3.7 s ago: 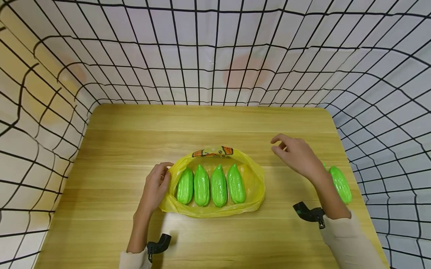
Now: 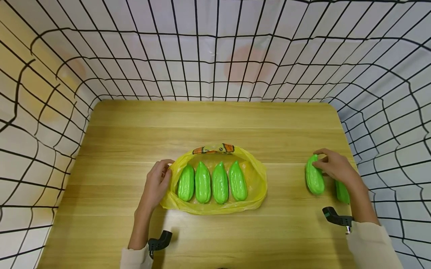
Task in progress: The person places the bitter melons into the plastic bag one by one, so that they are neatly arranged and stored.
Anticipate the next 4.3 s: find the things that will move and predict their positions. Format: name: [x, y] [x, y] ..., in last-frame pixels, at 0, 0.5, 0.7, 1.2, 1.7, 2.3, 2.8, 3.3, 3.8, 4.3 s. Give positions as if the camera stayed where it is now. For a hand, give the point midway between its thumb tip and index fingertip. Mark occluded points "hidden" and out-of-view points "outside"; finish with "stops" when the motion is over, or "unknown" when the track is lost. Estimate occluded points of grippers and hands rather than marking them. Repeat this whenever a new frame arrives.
green bitter melon: [315, 176] [304, 168] [298, 166] [277, 163] [254, 166] [229, 176] [219, 181] [214, 181] stops
right hand: [314, 157] [305, 150] [298, 147] [276, 144] [252, 148] [227, 158] [216, 163] [213, 164] [214, 163] [218, 160]

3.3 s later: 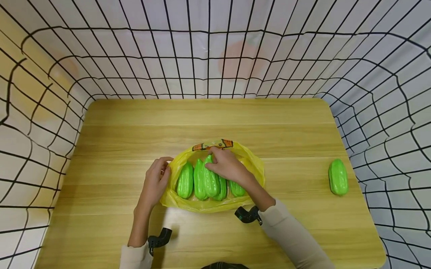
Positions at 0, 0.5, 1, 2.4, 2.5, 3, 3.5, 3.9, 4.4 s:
green bitter melon: [338, 177] [338, 177] [338, 177] [338, 177] [338, 177] [335, 177] [333, 177] [326, 171] [316, 165]
right hand: [209, 160] [210, 159] [214, 156] [345, 158] [345, 159] [344, 162] [341, 162] [334, 156] [323, 150]

